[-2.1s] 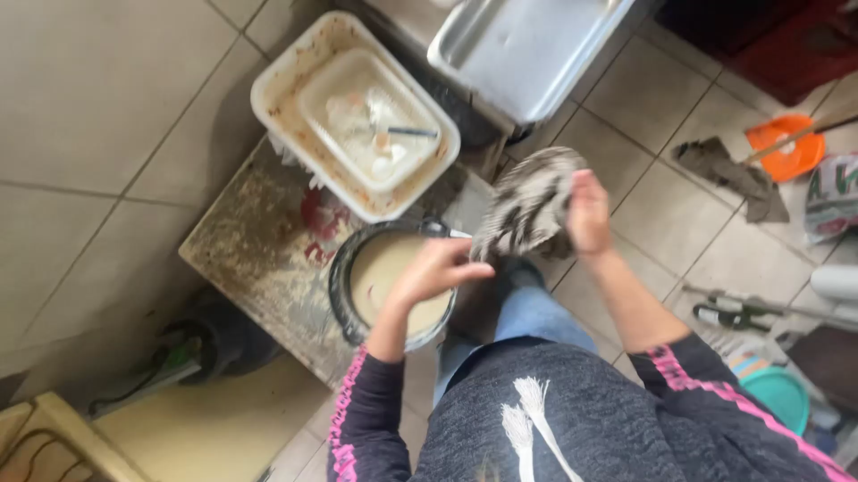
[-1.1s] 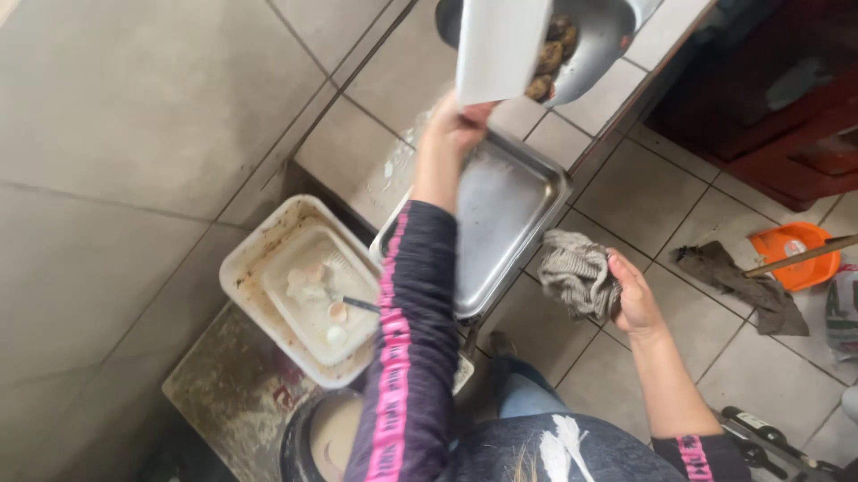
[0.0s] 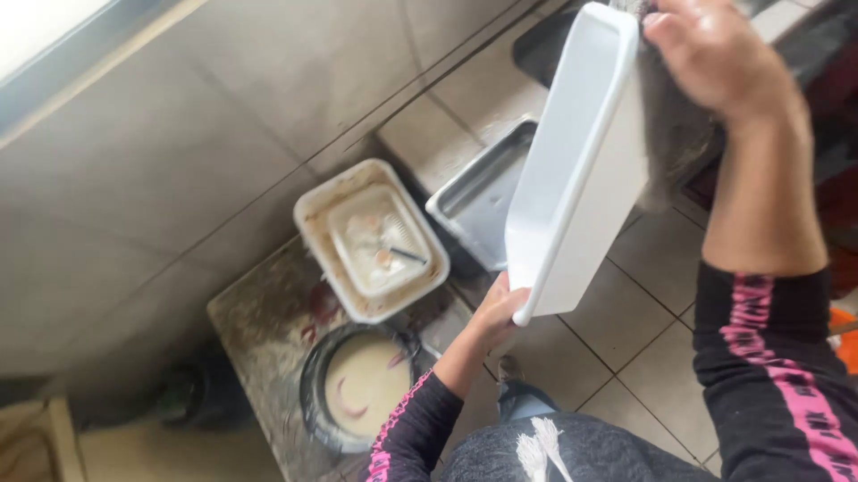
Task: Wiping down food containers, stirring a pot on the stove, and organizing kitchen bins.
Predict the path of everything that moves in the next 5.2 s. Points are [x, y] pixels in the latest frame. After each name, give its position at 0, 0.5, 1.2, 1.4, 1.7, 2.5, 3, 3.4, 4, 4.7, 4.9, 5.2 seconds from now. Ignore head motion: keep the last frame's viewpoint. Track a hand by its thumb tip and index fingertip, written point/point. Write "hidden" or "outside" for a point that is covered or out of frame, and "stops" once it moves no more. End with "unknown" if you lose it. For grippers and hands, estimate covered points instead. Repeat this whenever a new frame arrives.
grey striped dishcloth: [674, 134] [503, 254] [365, 351] outside outside outside outside [237, 439] outside outside [218, 467] [249, 440]
clean white plastic tub: [579, 167] [447, 253] [275, 407] [226, 450] outside [272, 475] [265, 465] outside outside outside outside outside
left hand: [536, 289]/[535, 263] [443, 393]/[435, 365] outside/[360, 473] outside outside outside outside outside outside outside outside outside
right hand: [665, 18]/outside [432, 269]/[421, 250] [313, 363]/[293, 366] [328, 424]/[316, 426] [315, 433]/[298, 457] outside outside [213, 402]/[200, 371] outside outside [208, 476]/[181, 449] [242, 426]/[232, 383]

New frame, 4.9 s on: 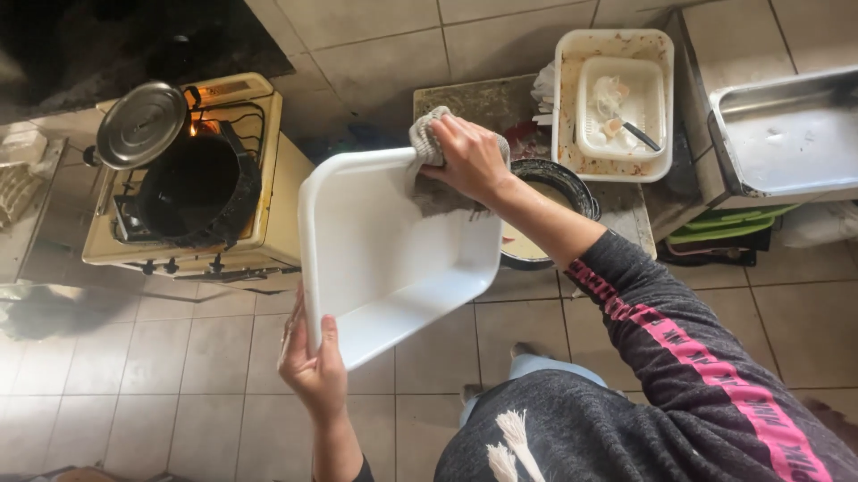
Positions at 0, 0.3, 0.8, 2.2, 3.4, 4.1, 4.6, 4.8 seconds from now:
grey striped dishcloth: [440, 167] [450, 175] [449, 158] [401, 215] [397, 219] [352, 238] [393, 285] [360, 240]
clean white plastic tub: [399, 252] [376, 243] [361, 253] [394, 299] [348, 225] [400, 225] [385, 233] [419, 222]
left hand: [330, 317]/[313, 291] [291, 319]/[288, 306] [302, 330]/[248, 308] [336, 292]/[314, 258] [292, 302]/[255, 296] [316, 292]/[295, 279] [300, 285]/[282, 267] [338, 273]/[315, 254]
right hand: [423, 172]/[434, 130] [449, 162]/[475, 117] [450, 152]/[450, 134] [392, 186]/[386, 171] [408, 292]/[389, 254] [377, 242]/[373, 232] [414, 306]/[397, 301] [378, 266]/[377, 257]

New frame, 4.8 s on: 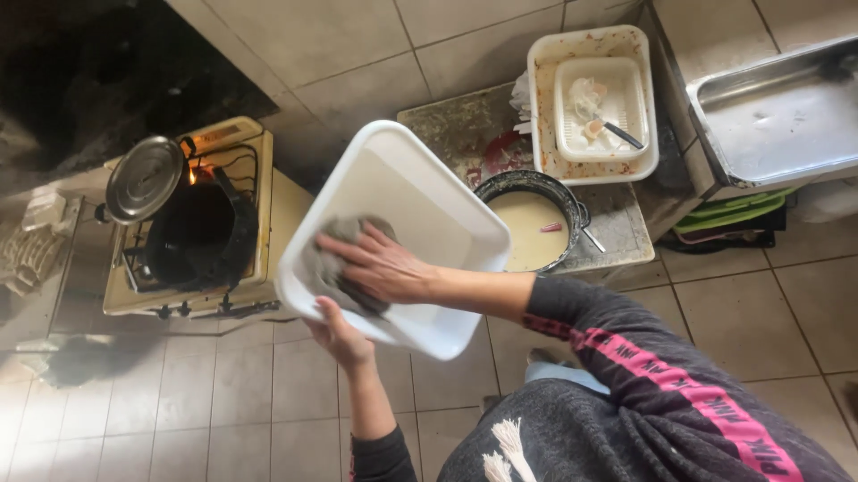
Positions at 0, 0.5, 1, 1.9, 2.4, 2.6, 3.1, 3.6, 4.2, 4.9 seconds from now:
grey striped dishcloth: [342, 265] [400, 215] [348, 205] [386, 293] [403, 244] [438, 205] [481, 202] [400, 161] [389, 196] [438, 145]
clean white plastic tub: [395, 241] [350, 230] [386, 229] [351, 232] [340, 236] [340, 225] [313, 219] [388, 204] [376, 203] [375, 230]
left hand: [319, 300]/[300, 283] [267, 319]/[260, 290] [289, 307]/[266, 276] [249, 308]/[234, 298] [269, 316]/[214, 298] [281, 344]/[297, 317] [315, 322]/[314, 301] [411, 284]/[406, 271] [402, 290]/[395, 279] [395, 333]/[391, 312]
right hand: [361, 288]/[360, 279] [418, 224]/[411, 208] [353, 237]/[355, 214] [393, 301]/[381, 290] [406, 277]/[395, 249] [424, 235]/[416, 223] [477, 300]/[445, 219] [369, 177]/[370, 135] [368, 218]/[358, 183] [401, 146]/[396, 132]

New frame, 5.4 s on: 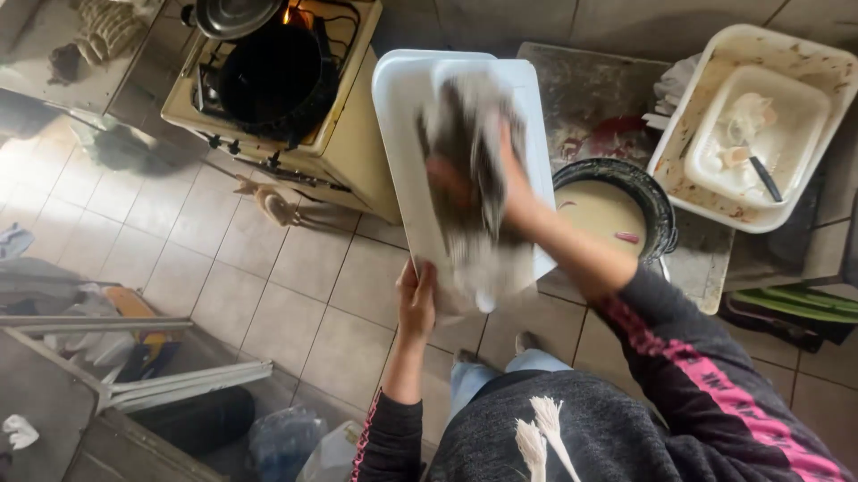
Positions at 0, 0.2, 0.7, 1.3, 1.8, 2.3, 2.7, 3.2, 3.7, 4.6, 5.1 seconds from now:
grey striped dishcloth: [472, 167] [480, 124] [407, 145] [358, 211] [432, 159] [407, 253] [454, 197] [445, 246] [388, 332] [350, 213] [448, 195]
clean white plastic tub: [460, 177] [431, 186] [389, 175] [343, 163] [377, 220] [340, 193] [317, 228] [364, 221] [342, 243] [362, 224] [392, 126]
left hand: [426, 263]/[437, 252] [404, 274]/[417, 259] [383, 262]/[389, 255] [362, 268]/[363, 263] [363, 303]/[376, 292] [332, 282]/[352, 260] [288, 308]/[307, 286] [333, 319]/[341, 305] [311, 309]/[307, 295] [305, 259]/[303, 247] [344, 148]/[337, 141]
right hand: [437, 172]/[455, 120] [432, 133]/[439, 110] [394, 155]/[399, 150] [368, 253]/[378, 231] [425, 121]/[425, 115] [393, 317]/[382, 260] [448, 232]/[454, 203] [427, 229]/[420, 217] [357, 353]/[343, 321] [335, 210]/[328, 179] [444, 215]/[454, 207]

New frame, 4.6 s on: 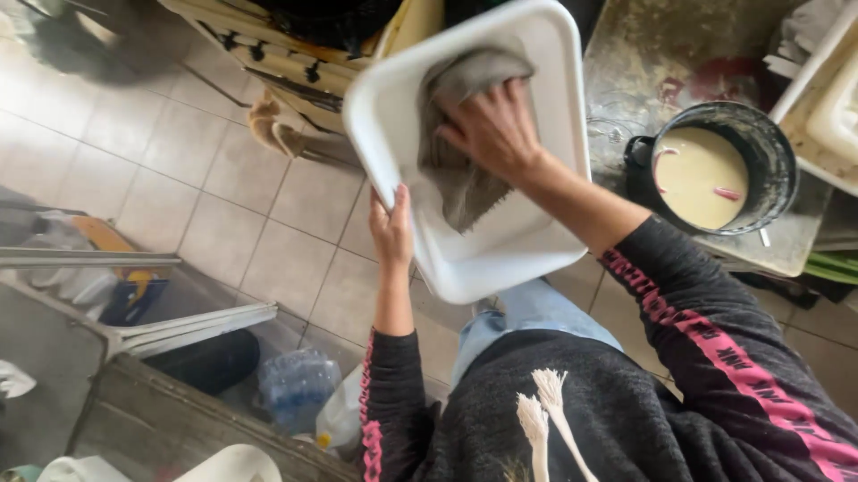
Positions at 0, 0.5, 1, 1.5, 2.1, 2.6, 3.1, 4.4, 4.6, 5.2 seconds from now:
grey striped dishcloth: [463, 134] [544, 125] [583, 118] [635, 112] [622, 80] [544, 281] [590, 320] outside outside outside
clean white plastic tub: [472, 150] [523, 31] outside outside outside [613, 43] [636, 35] stops
left hand: [401, 188]/[388, 173] [467, 46]/[448, 38] outside outside outside outside [624, 96]/[625, 82] outside outside outside
right hand: [443, 130]/[442, 87] [539, 148]/[548, 140] [606, 116]/[596, 131] [600, 95]/[634, 77] [572, 89]/[582, 81] [556, 268]/[569, 290] [613, 329]/[612, 340] outside outside outside

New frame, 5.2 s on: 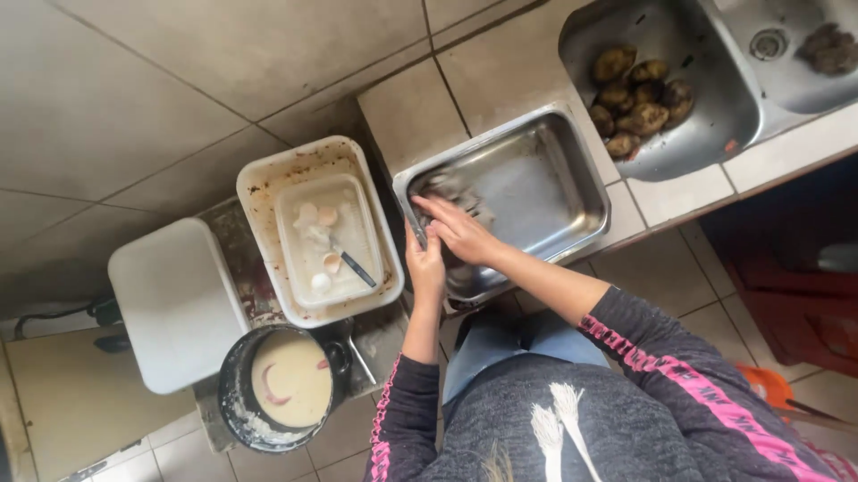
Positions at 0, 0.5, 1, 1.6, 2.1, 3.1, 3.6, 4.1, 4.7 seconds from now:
grey striped dishcloth: [453, 201] [633, 76] [680, 84] [757, 20] [673, 75] [612, 119] [695, 74] [792, 62] [770, 78]
stainless steel food pan: [507, 198] [629, 86] [775, 7] outside outside [692, 19] [695, 19] [734, 30] outside
left hand: [431, 227]/[414, 207] [527, 144]/[498, 122] [621, 69]/[593, 46] [644, 44]/[607, 19] [651, 61]/[617, 30] [582, 89]/[551, 60] [567, 93]/[550, 56] [716, 81]/[800, 44] [587, 55]/[581, 34]
right hand: [432, 225]/[420, 197] [625, 103]/[629, 68] [666, 150]/[650, 123] [702, 55]/[702, 35] [646, 120]/[641, 87] [588, 144]/[595, 133] [730, 48]/[720, 49] [801, 20]/[767, 22] [796, 70]/[759, 68]

